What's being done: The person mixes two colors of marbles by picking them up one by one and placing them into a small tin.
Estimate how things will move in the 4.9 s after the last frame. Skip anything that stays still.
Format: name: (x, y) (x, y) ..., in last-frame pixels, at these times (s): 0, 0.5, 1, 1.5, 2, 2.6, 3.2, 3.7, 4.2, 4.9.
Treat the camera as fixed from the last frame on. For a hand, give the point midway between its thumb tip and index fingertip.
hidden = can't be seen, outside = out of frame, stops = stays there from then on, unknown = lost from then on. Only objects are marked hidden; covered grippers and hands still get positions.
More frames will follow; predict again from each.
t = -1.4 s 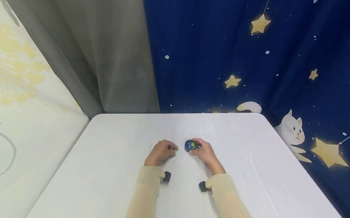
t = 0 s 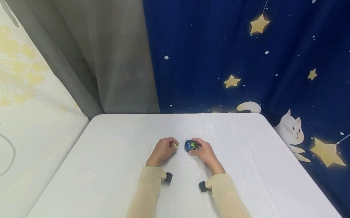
yellow-green glass marble: (177, 146) (182, 144) (184, 144) (185, 141) (188, 144) hidden hidden hidden hidden hidden
left hand: (174, 147) (178, 145) (181, 145) (182, 142) (183, 142) (181, 141) (175, 140) (173, 143) (172, 146) (172, 148)

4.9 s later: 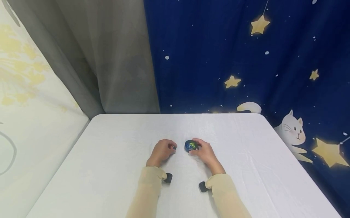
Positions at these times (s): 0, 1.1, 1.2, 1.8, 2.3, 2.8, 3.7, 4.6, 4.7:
blue glass marble: (174, 148) (177, 140) (178, 139) (183, 137) (185, 138) (187, 139) hidden hidden hidden
left hand: (173, 149) (175, 141) (175, 139) (181, 138) (182, 138) (183, 139) (175, 139) (168, 145) (168, 146)

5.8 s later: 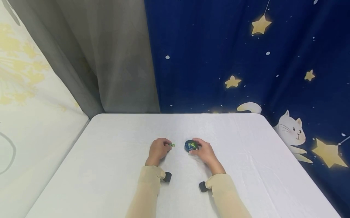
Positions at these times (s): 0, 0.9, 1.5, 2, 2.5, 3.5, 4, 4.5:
yellow-green glass marble: (170, 145) (173, 141) (176, 141) (179, 140) (183, 141) hidden hidden hidden
left hand: (168, 146) (169, 142) (173, 141) (176, 141) (180, 141) (186, 140) (179, 139) (174, 140)

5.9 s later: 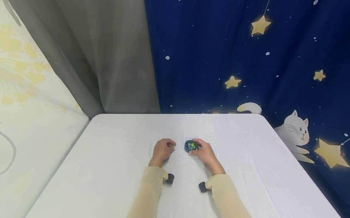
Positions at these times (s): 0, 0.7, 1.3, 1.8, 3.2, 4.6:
yellow-green glass marble: (173, 146) (174, 146) (175, 143) (175, 141) (185, 138) hidden
left hand: (171, 147) (171, 147) (172, 144) (173, 141) (183, 138) (182, 139)

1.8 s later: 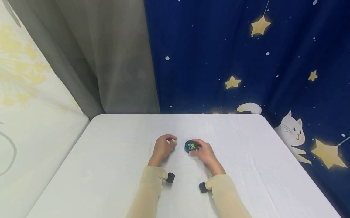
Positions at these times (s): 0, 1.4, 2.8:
yellow-green glass marble: (176, 141) (185, 138) hidden
left hand: (173, 142) (183, 139) (182, 139)

